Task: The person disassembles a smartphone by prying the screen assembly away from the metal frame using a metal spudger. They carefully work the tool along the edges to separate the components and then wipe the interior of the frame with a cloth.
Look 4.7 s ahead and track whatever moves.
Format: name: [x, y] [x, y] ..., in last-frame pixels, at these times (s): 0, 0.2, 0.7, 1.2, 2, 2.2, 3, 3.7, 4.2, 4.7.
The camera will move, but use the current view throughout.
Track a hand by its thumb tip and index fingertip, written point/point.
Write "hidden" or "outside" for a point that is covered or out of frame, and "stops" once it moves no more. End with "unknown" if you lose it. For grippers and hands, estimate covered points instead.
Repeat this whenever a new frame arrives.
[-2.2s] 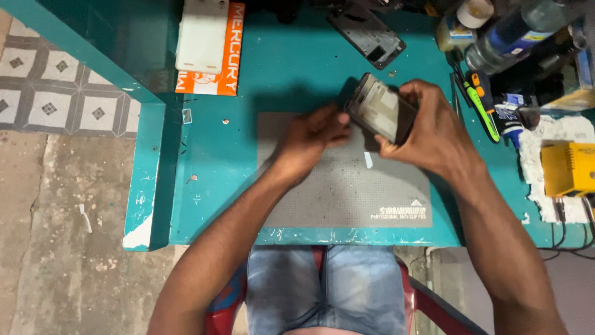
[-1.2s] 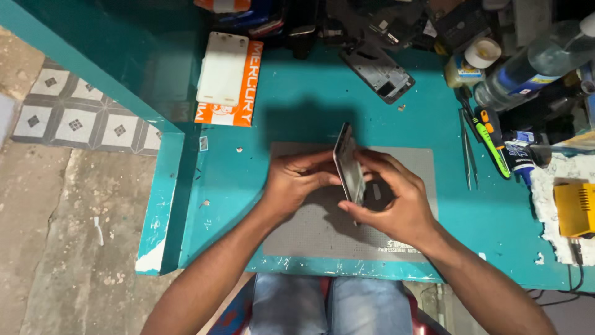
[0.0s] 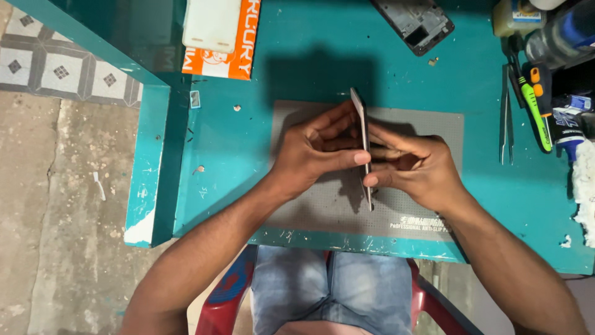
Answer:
gold-edged phone frame: [365, 149] [365, 150] [363, 151] [365, 152] [369, 151] [371, 149] [390, 139] [396, 129] [394, 122] [394, 124]
phone screen assembly: [363, 148] [362, 149] [361, 150] [360, 153] [356, 153] [355, 151] [346, 151] [343, 149] stops
left hand: [360, 157]/[352, 103] [358, 154]/[354, 105] [358, 154]/[354, 107] [357, 155]/[356, 108] [353, 152]/[354, 108] [352, 149]/[353, 109] [333, 152]/[352, 116] [325, 149]/[345, 117] [326, 151]/[346, 119] [321, 156]/[343, 116]
right hand: [369, 178]/[368, 122] [369, 178]/[366, 123] [369, 176]/[366, 123] [369, 174]/[367, 119] [376, 172]/[374, 120] [380, 170]/[378, 120] [424, 159]/[393, 125] [437, 140]/[402, 125] [439, 126]/[401, 106] [439, 124]/[399, 105]

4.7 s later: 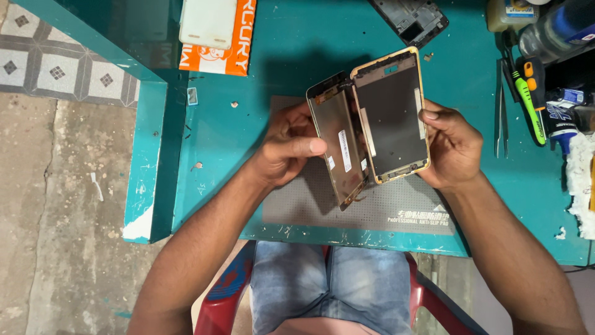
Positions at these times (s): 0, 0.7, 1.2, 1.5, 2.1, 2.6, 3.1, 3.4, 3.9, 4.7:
gold-edged phone frame: [390, 115] [391, 114] [415, 97] [425, 89] [417, 96] [388, 120] [379, 141] [379, 151] [375, 135] [371, 154]
phone screen assembly: [337, 140] [335, 143] [338, 128] [323, 115] [301, 99] [289, 107] [288, 110] stops
left hand: [317, 147]/[339, 108] [317, 153]/[345, 107] [332, 147]/[345, 82] [298, 97]/[339, 79] [294, 77]/[293, 68] [283, 91]/[276, 76] [275, 92]/[272, 79] [321, 118]/[324, 97] [351, 154]/[352, 141] [357, 230]/[353, 90]
right hand: [435, 115]/[395, 96] [429, 110]/[398, 100] [440, 104]/[434, 91] [450, 96]/[442, 82] [446, 92]/[435, 79] [407, 126]/[399, 101] [396, 143]/[395, 98] [389, 147]/[397, 86] [390, 127]/[402, 87] [395, 135]/[392, 112]

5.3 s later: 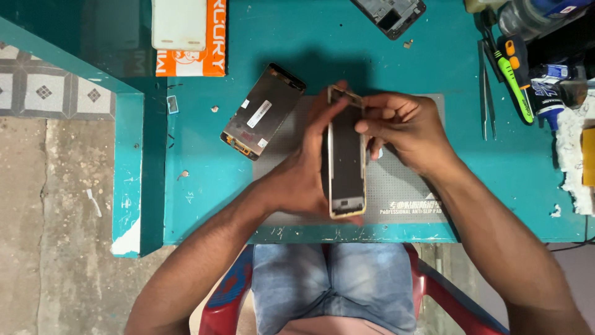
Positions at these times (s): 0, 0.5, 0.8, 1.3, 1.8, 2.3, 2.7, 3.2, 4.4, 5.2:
gold-edged phone frame: [347, 153] [340, 150] [341, 150] [342, 152] [342, 150] [338, 150] [334, 151] [339, 150] stops
metal tweezers: [486, 90] [486, 90] [486, 87] [485, 93] [407, 130] [383, 190] [376, 202] [381, 202] [375, 214] [372, 200]
left hand: [359, 229]/[336, 102] [344, 212]/[340, 96] [346, 212]/[333, 96] [348, 212]/[333, 97] [350, 213]/[336, 99] [344, 213]/[334, 102] [340, 221]/[332, 102] [343, 217]/[338, 101] [345, 211]/[334, 99] [347, 205]/[334, 97]
right hand: [360, 125]/[354, 104] [474, 103]/[493, 99] [483, 105]/[497, 102] [427, 104]/[432, 90] [383, 129]/[380, 109] [379, 181]/[386, 155] [374, 190]/[381, 169] [378, 193]/[384, 172] [371, 204]/[365, 187] [367, 192]/[362, 168]

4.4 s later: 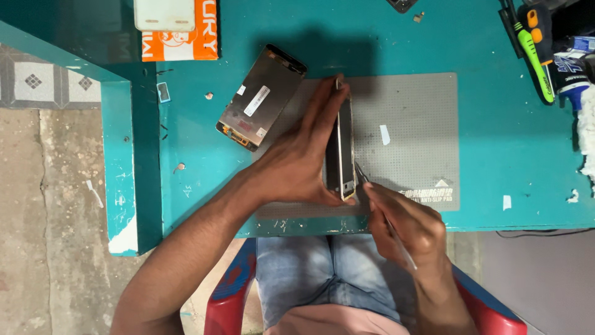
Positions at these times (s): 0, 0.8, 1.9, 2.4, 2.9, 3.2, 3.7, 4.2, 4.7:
gold-edged phone frame: [345, 140] [346, 139] [346, 140] [348, 140] [346, 140] [346, 141] [348, 138] [350, 138] [355, 148]
metal tweezers: [386, 219] [378, 199] [383, 197] [386, 180] [384, 171] [379, 157] [391, 205] [396, 225] [393, 220]
left hand: [349, 207]/[340, 86] [352, 200]/[340, 83] [350, 201]/[339, 86] [349, 205]/[341, 85] [348, 201]/[337, 84] [347, 202]/[340, 84] [348, 202]/[339, 83] [354, 202]/[342, 83] [355, 210]/[354, 80]
right hand: [377, 200]/[372, 183] [373, 187]/[370, 162] [374, 184]/[367, 156] [377, 169]/[368, 139] [374, 161]/[366, 133] [372, 148]/[363, 118] [379, 193]/[373, 164] [384, 219]/[381, 189] [381, 214]/[379, 185]

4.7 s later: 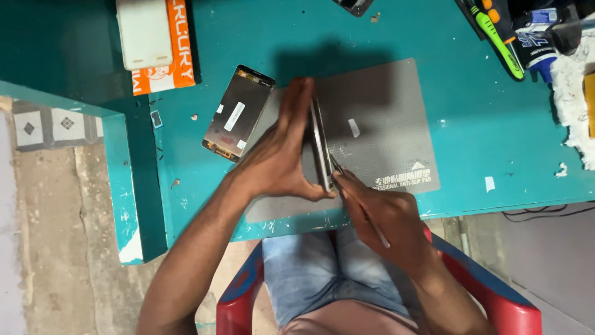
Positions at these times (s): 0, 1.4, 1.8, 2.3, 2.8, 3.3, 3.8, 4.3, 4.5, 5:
metal tweezers: [360, 202] [366, 220] [361, 222] [363, 234] [364, 237] [351, 199] [337, 142] [344, 161] [339, 147] [346, 140]
right hand: [351, 198]/[343, 170] [361, 220]/[364, 202] [354, 224]/[358, 205] [356, 235]/[357, 216] [357, 244]/[357, 216] [346, 207]/[347, 182] [330, 143]/[332, 138] [336, 162]/[337, 143] [331, 144]/[329, 131] [334, 136]/[334, 118]

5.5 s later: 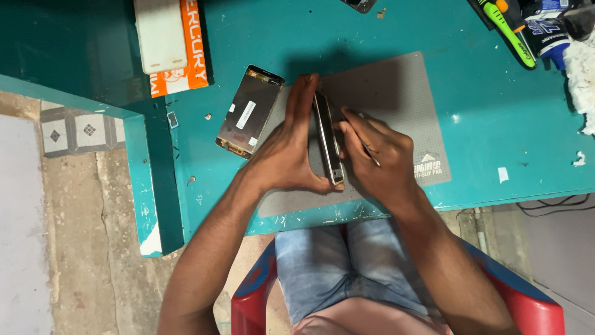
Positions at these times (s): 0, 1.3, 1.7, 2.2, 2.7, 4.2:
gold-edged phone frame: [328, 132] [322, 124] [312, 121] [306, 120] [307, 136] [303, 142]
metal tweezers: [357, 135] [405, 128] [483, 149] [453, 111] [450, 117] [354, 198]
left hand: [337, 190]/[309, 76] [335, 184]/[295, 68] [316, 180]/[289, 63] [308, 177]/[288, 62] [302, 185]/[304, 73] [322, 177]/[305, 108]
right hand: [345, 126]/[343, 108] [391, 123]/[397, 101] [460, 138]/[512, 128] [404, 126]/[414, 113] [397, 135]/[417, 118] [325, 175]/[327, 157]

